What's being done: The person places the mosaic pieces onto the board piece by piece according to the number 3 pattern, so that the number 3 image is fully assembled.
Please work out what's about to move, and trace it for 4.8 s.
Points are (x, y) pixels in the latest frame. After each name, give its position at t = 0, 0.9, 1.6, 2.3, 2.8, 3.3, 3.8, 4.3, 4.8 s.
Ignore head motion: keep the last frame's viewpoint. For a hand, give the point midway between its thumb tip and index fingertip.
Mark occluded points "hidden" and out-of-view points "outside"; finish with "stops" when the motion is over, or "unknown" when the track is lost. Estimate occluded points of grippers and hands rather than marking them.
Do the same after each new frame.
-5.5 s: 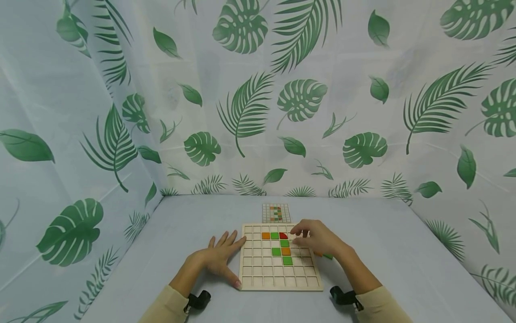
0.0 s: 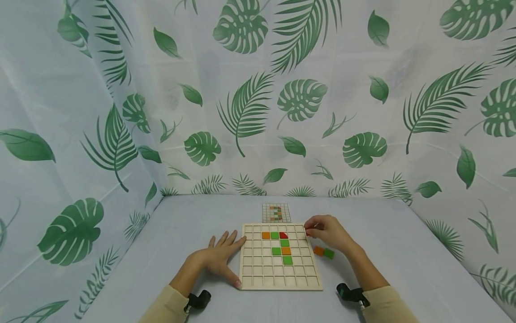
red quarter-circle mosaic tile: (308, 231) (293, 241) (289, 252) (289, 259) (289, 265) (288, 269) stops
right hand: (314, 229) (300, 239) (296, 250) (295, 256) (295, 261) (293, 265) (292, 266) stops

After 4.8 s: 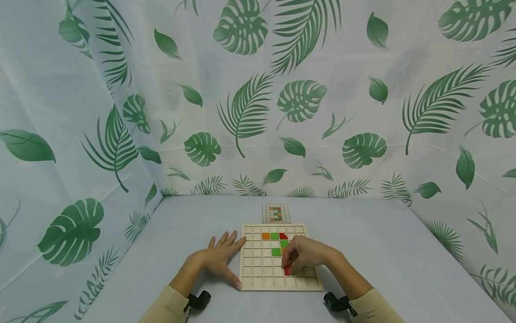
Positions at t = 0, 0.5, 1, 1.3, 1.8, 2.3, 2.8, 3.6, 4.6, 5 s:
right hand: (295, 270) (294, 269) (294, 253) (299, 241) (306, 233) (315, 234) (322, 242) (333, 252) stops

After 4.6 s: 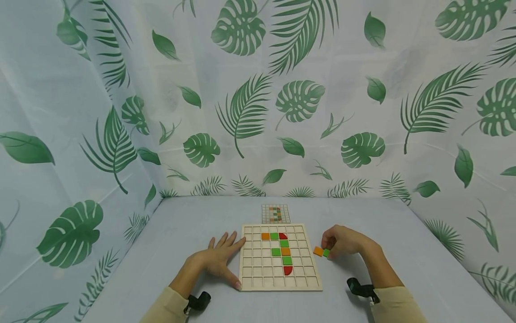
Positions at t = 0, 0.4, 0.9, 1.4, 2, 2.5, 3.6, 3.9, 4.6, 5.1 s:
green square mosaic tile: (327, 253) (327, 251) (316, 232) (305, 232) (292, 237) (284, 244) (278, 256) (277, 259) (277, 264) (277, 265)
right hand: (334, 253) (334, 250) (323, 231) (311, 230) (298, 234) (291, 241) (285, 254) (285, 256) (283, 260) (283, 262)

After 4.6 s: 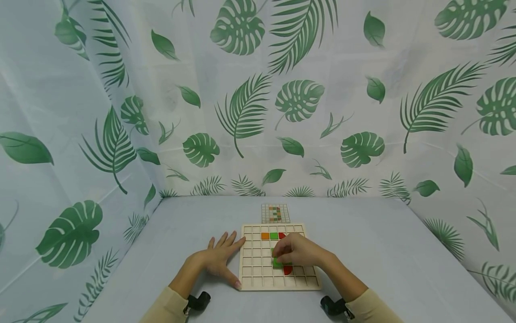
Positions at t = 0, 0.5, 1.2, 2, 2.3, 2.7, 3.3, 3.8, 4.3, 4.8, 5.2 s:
right hand: (283, 260) (283, 261) (283, 262) (284, 267) (285, 268) (286, 270) (284, 267) (290, 237) (301, 231) (307, 231) (313, 233)

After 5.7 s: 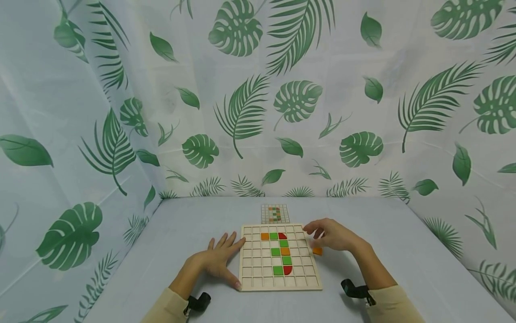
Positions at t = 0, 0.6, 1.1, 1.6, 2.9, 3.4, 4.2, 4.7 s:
orange square mosaic tile: (317, 250) (317, 250) (316, 251) (316, 250) (316, 250) (316, 249) (310, 235) (303, 238)
right hand: (314, 237) (318, 245) (320, 248) (322, 251) (326, 251) (324, 250) (316, 234) (307, 236)

